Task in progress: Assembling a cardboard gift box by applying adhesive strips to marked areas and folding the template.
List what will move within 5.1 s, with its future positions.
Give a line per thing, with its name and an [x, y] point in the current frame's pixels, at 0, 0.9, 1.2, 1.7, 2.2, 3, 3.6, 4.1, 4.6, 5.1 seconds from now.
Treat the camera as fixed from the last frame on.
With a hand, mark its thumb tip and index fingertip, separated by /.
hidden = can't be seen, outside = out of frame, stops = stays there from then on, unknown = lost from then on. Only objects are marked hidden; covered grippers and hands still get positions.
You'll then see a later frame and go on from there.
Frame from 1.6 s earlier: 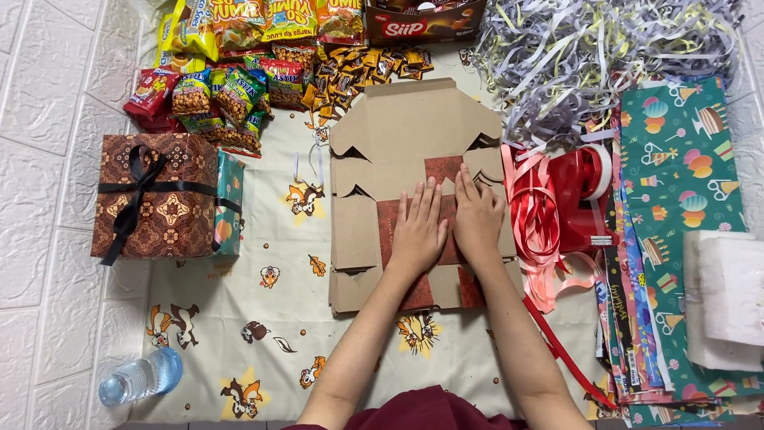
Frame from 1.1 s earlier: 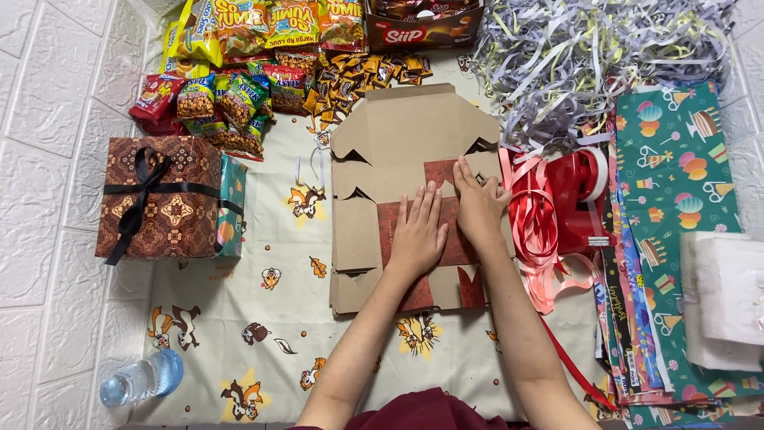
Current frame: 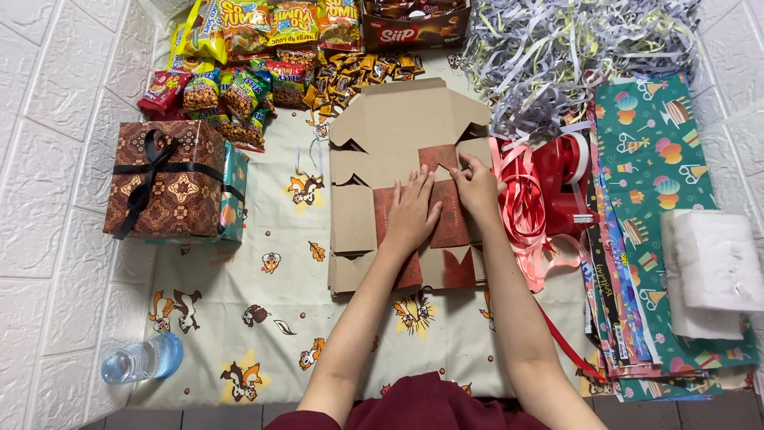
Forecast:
left hand: [440, 204]/[432, 173] [436, 219]/[437, 191] [366, 183]/[375, 166] [359, 179]/[341, 151] [350, 177]/[344, 168] [376, 154]/[372, 155] [403, 160]/[401, 160] [406, 182]/[404, 157] [381, 205]/[380, 152] [371, 186]/[381, 164]
right hand: [454, 171]/[459, 157] [450, 189]/[444, 165] [444, 191]/[439, 167] [443, 189]/[440, 166] [441, 189]/[437, 167] [413, 207]/[404, 203] [431, 203]/[408, 174] [427, 202]/[407, 181] stops

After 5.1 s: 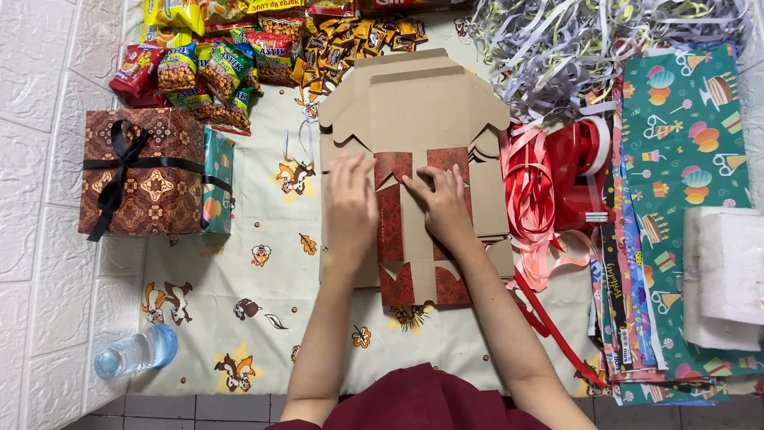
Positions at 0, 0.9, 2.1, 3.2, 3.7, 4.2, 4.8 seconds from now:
brown and red cardboard box template: [419, 189] [424, 185] [423, 189] [420, 191] [423, 212] stops
left hand: [365, 184]/[376, 160] [422, 195]/[413, 166] [405, 198]/[414, 171] [422, 192]/[414, 161] [423, 212]/[416, 181] [436, 204]/[435, 176] [435, 204]/[434, 174]
right hand: [428, 195]/[403, 178] [395, 184]/[372, 157] [340, 211]/[341, 194] [437, 192]/[441, 165] [439, 216]/[442, 186] [457, 209]/[450, 180] [489, 171]/[516, 135]

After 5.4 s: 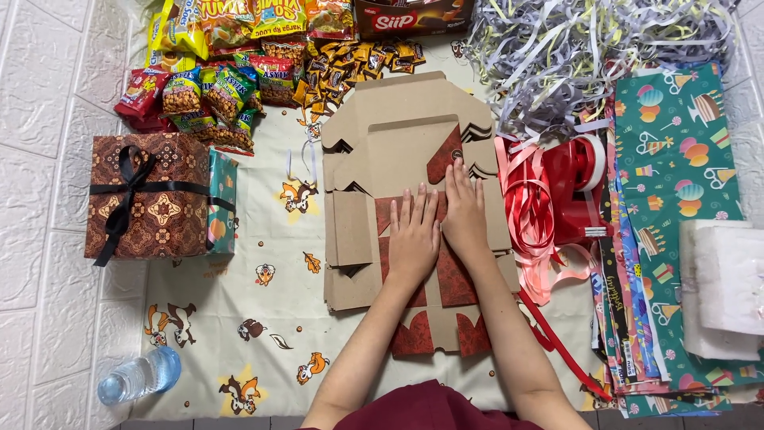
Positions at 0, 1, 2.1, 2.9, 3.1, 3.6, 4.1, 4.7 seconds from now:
left hand: [437, 222]/[436, 192] [436, 203]/[438, 171] [437, 202]/[437, 170] [434, 205]/[436, 174] [435, 204]/[436, 173] [434, 207]/[432, 176] [374, 187]/[377, 160] [379, 167]/[368, 145]
right hand: [453, 209]/[448, 165] [466, 202]/[453, 156] [464, 174]/[451, 127] [464, 220]/[456, 179] [465, 230]/[458, 186] [428, 182]/[429, 162] [424, 186]/[430, 160] [423, 186]/[430, 160]

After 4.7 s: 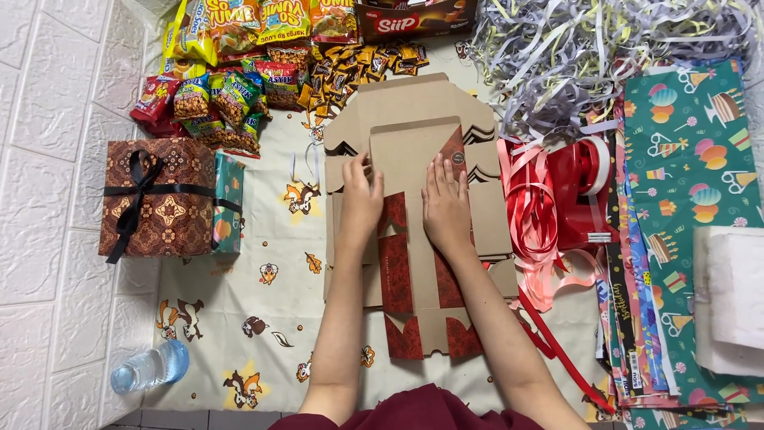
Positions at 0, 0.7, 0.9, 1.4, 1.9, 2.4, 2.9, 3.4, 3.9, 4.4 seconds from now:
left hand: [377, 172]/[366, 150] [414, 187]/[402, 161] [422, 187]/[402, 160] [410, 189]/[398, 161] [411, 189]/[405, 163] [417, 182]/[403, 162] [431, 202]/[416, 185] [419, 188]/[403, 161] [429, 187]/[426, 159] [427, 190]/[427, 164]
right hand: [423, 190]/[430, 164] [429, 194]/[424, 166] [406, 207]/[384, 182] [378, 202]/[363, 179] [374, 196]/[366, 175] [368, 181]/[368, 164] [364, 165]/[365, 146] [441, 164]/[443, 136] [437, 184]/[430, 149] [433, 156]/[423, 127]

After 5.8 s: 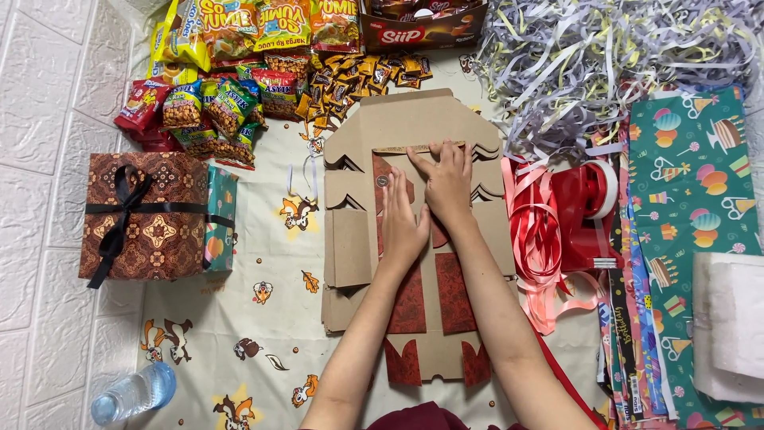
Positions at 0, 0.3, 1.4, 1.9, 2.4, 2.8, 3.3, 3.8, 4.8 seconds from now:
brown and red cardboard box template: [426, 253] [427, 251] [426, 250] [426, 252] [426, 253] [427, 255] [424, 261] [422, 264] [423, 272]
left hand: [425, 210]/[402, 172] [420, 176]/[404, 148] [418, 175]/[412, 145] [416, 178]/[399, 149] [417, 176]/[390, 149] [417, 175]/[390, 149] [360, 188]/[364, 173] [388, 250]/[373, 223] [393, 252]/[368, 226]
right hand: [433, 168]/[407, 153] [420, 173]/[407, 152] [423, 162]/[424, 143] [426, 159]/[425, 144] [433, 157]/[430, 145] [443, 166]/[443, 148] [463, 205]/[482, 188] [439, 242]/[468, 225] [449, 240]/[480, 201]

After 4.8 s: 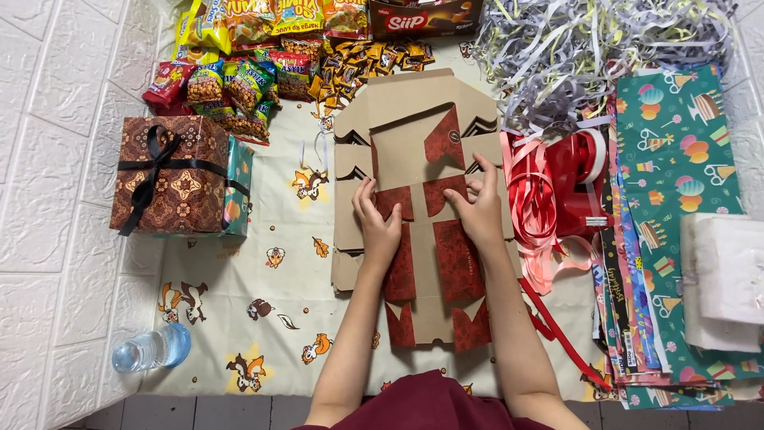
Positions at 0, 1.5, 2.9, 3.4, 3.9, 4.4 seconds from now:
brown and red cardboard box template: [425, 223] [431, 208] [430, 214] [430, 215] [434, 209] [421, 192]
left hand: [397, 206]/[375, 180] [400, 179]/[398, 161] [427, 183]/[419, 152] [426, 184]/[419, 154] [432, 170]/[426, 155] [419, 135]/[410, 113]
right hand: [449, 193]/[478, 156] [452, 170]/[463, 149] [432, 181]/[441, 156] [433, 183]/[437, 160] [439, 164]/[440, 159] [432, 146]/[437, 122]

